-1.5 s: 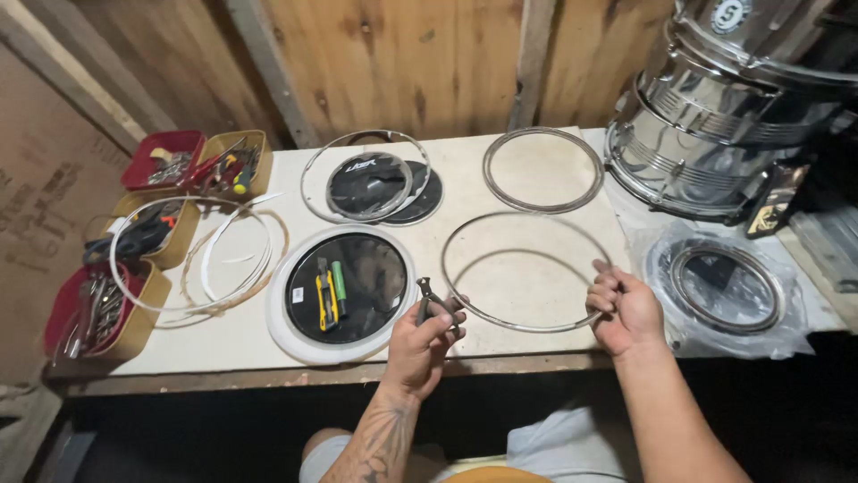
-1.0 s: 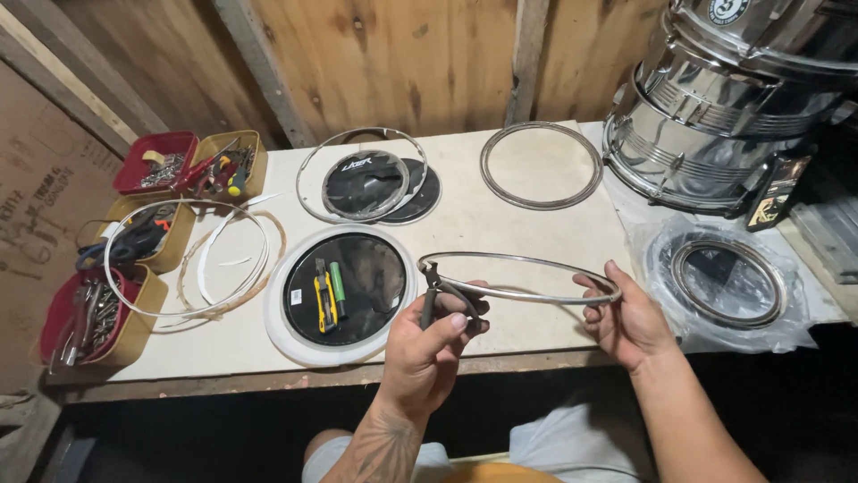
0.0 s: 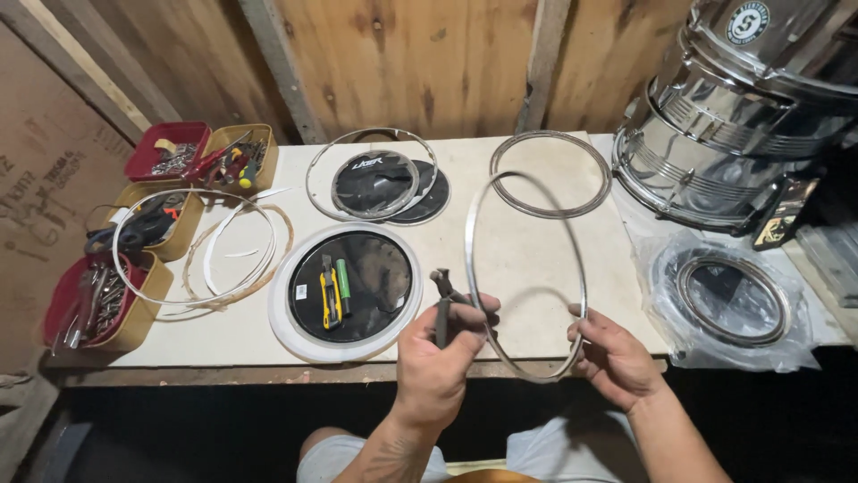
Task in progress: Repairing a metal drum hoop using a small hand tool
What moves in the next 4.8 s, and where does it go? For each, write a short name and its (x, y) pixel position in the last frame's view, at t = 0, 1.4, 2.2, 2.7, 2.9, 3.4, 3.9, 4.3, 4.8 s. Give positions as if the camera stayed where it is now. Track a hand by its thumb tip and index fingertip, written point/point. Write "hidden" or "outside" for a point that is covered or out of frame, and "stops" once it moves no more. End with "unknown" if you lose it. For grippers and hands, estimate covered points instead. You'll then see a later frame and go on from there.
large metal drum hoop: (526, 276) (537, 277) (536, 287) (518, 298) (515, 268) (546, 215) (550, 213) (538, 216) (530, 226)
small dark end-cutting pliers: (446, 303) (432, 306) (426, 302) (431, 312) (414, 307) (447, 317) (491, 333) (488, 326) (486, 325)
left hand: (481, 332)/(480, 322) (464, 325)/(468, 329) (449, 325)/(445, 317) (451, 337)/(450, 325) (441, 319)/(437, 314) (450, 354)/(468, 323) (499, 366)/(507, 343) (486, 353)/(503, 345) (494, 346)/(493, 351)
right hand: (580, 323)/(570, 311) (611, 329)/(606, 305) (586, 358)/(594, 323) (549, 375)/(561, 337) (587, 309)/(586, 287) (665, 232)/(637, 248) (671, 240)/(638, 256) (658, 252)/(626, 269) (638, 270)/(613, 289)

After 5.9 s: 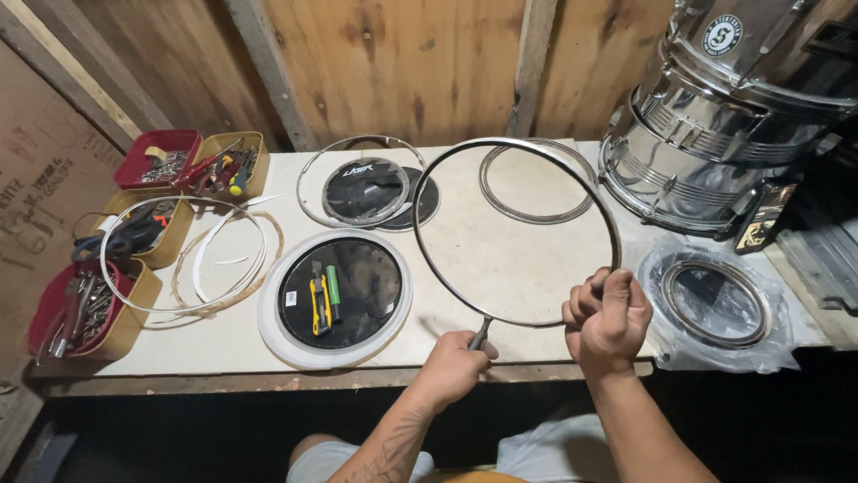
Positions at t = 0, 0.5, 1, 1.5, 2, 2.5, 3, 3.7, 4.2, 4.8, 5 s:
large metal drum hoop: (516, 232) (529, 222) (527, 224) (511, 227) (520, 221) (516, 226) (525, 230) (539, 232) (536, 233) (528, 231) (522, 232)
small dark end-cutting pliers: (480, 337) (477, 336) (483, 337) (472, 335) (458, 331) (465, 333) (464, 336) (480, 339) (482, 336) (473, 335) (469, 335)
left hand: (479, 361)/(493, 358) (474, 357)/(487, 359) (481, 362)/(498, 355) (474, 358)/(476, 364) (454, 353)/(464, 358) (462, 356)/(478, 349) (463, 354)/(464, 362) (477, 364)/(492, 358) (480, 358)/(494, 356) (471, 353)/(486, 350) (469, 351)/(469, 358)
right hand: (626, 269)/(596, 288) (638, 250)/(609, 270) (635, 258)/(606, 280) (619, 271)/(590, 294) (633, 228)/(611, 226) (628, 238)/(601, 237) (641, 249)/(615, 248) (656, 258)/(627, 254) (649, 263)/(620, 263) (644, 263)/(615, 261) (637, 263)/(610, 263)

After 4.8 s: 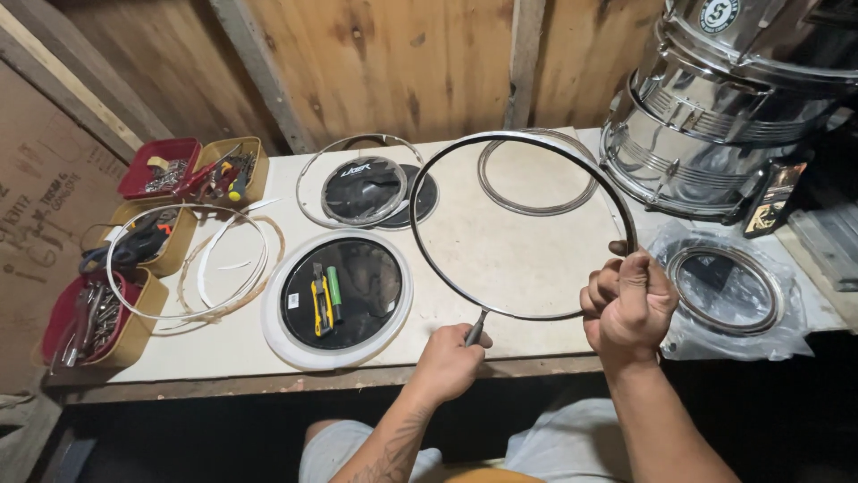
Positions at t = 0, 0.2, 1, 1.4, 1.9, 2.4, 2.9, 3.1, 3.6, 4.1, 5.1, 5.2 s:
large metal drum hoop: (523, 225) (517, 226) (524, 214) (523, 211) (523, 212) (516, 212) (520, 211) (520, 212) (522, 207) (528, 208) (527, 199) (527, 199)
left hand: (473, 350)/(488, 346) (471, 348)/(471, 355) (474, 351)/(491, 343) (471, 343)/(477, 350) (475, 352)/(492, 345) (478, 347)/(484, 353) (474, 354)/(491, 343) (477, 352)/(494, 347) (476, 351)/(486, 352) (479, 355)/(496, 349) (483, 339)/(481, 349) (481, 342)/(487, 350)
right hand: (641, 253)/(612, 252) (634, 253)/(607, 254) (639, 234)/(613, 237) (639, 233)/(614, 237) (638, 232)/(610, 233) (629, 236)/(603, 237) (634, 230)/(609, 234) (632, 233)/(605, 235) (635, 231)/(610, 233) (640, 236)/(615, 235) (641, 228)/(615, 228) (642, 224)/(616, 227)

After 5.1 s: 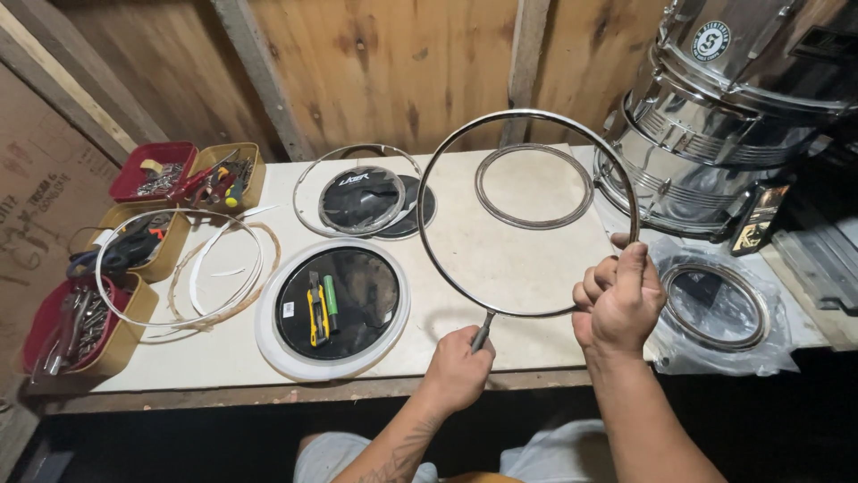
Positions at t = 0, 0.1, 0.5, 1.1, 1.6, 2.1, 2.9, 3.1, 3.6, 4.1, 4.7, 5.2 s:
large metal drum hoop: (528, 212) (529, 212) (535, 215) (551, 215) (544, 220) (550, 213) (542, 215) (540, 217) (544, 214) (546, 214) (539, 215) (534, 214)
small dark end-cutting pliers: (481, 334) (482, 334) (483, 334) (447, 322) (434, 298) (497, 355) (491, 346) (493, 346) (489, 348) (500, 344) (494, 341) (460, 328)
left hand: (481, 350)/(479, 361) (480, 353)/(485, 361) (479, 360)/(499, 352) (453, 341)/(462, 333) (462, 306)/(455, 308) (493, 380)/(515, 361) (489, 372)/(506, 365) (489, 371)/(506, 367) (487, 372)/(499, 375) (496, 371)/(514, 363) (493, 364)/(506, 365) (457, 350)/(449, 358)
right hand: (640, 243)/(615, 243) (642, 240)/(616, 241) (645, 241)/(621, 241) (671, 236)/(647, 237) (665, 238)/(637, 234) (677, 240)/(649, 240) (667, 251)/(636, 251) (664, 252)/(636, 253) (664, 247)/(638, 245) (663, 262)/(637, 254) (656, 265)/(628, 263) (646, 236)/(628, 227)

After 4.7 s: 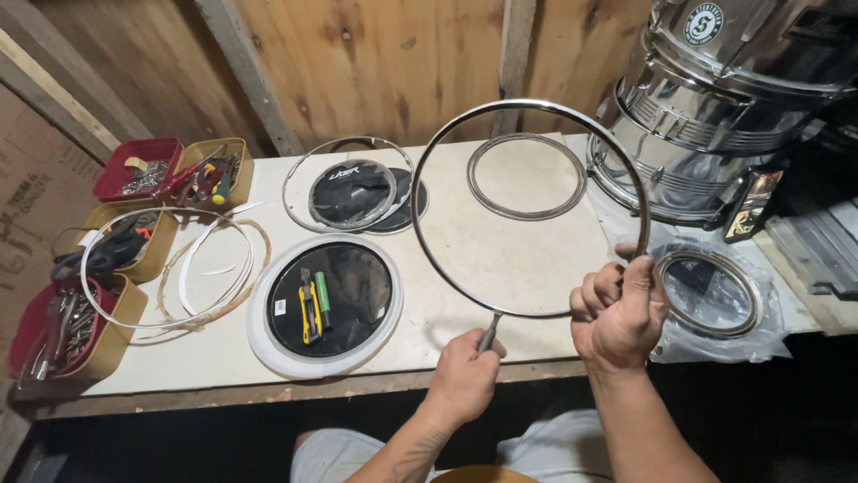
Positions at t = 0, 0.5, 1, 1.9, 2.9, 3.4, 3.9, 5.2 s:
small dark end-cutting pliers: (488, 335) (453, 322) (454, 327) (459, 327) (468, 329) (465, 330) (474, 326) (455, 316)
left hand: (486, 358)/(500, 359) (451, 345)/(443, 353) (451, 348)/(465, 341) (456, 346)/(466, 350) (464, 350)/(479, 347) (462, 348)/(473, 350) (469, 351)/(487, 341) (450, 340)/(468, 326)
right hand: (647, 256)/(619, 254) (638, 226)/(620, 218) (638, 226)/(619, 221) (642, 227)/(622, 222) (641, 237)/(621, 231) (645, 234)/(625, 228) (653, 236)/(630, 228) (657, 209)/(636, 203)

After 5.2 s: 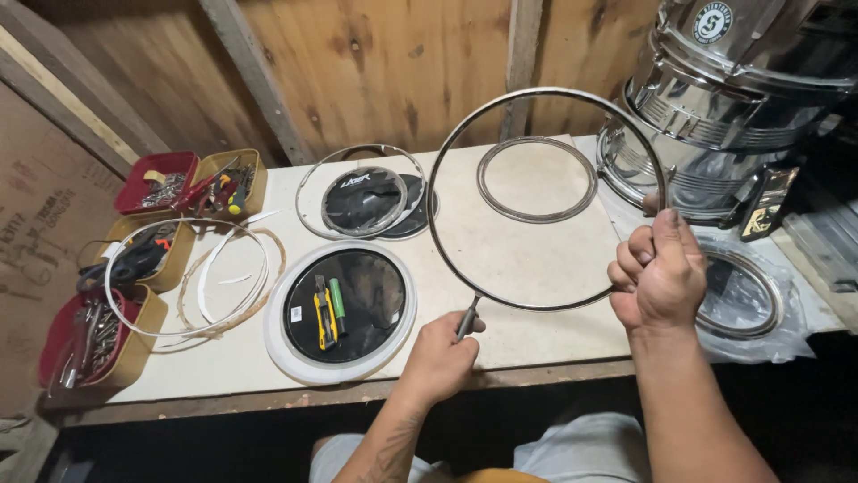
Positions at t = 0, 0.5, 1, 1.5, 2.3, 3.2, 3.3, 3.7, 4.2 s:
large metal drum hoop: (547, 199) (542, 208) (540, 209) (538, 211) (541, 211) (552, 209) (548, 209) (547, 210) (519, 199)
left hand: (463, 343)/(481, 329) (469, 347)/(485, 338) (466, 345)/(481, 339) (460, 346)/(473, 337) (460, 345)/(467, 350) (467, 353)/(484, 341) (472, 354)/(489, 342) (475, 350)/(489, 344) (458, 335)/(460, 347)
right hand: (670, 208)/(649, 203) (658, 218)/(635, 213) (655, 221)/(632, 216) (652, 222)/(630, 216) (655, 218)/(636, 214) (664, 217)/(646, 213) (660, 218)/(641, 216) (656, 222)/(639, 218) (624, 201)/(608, 202)

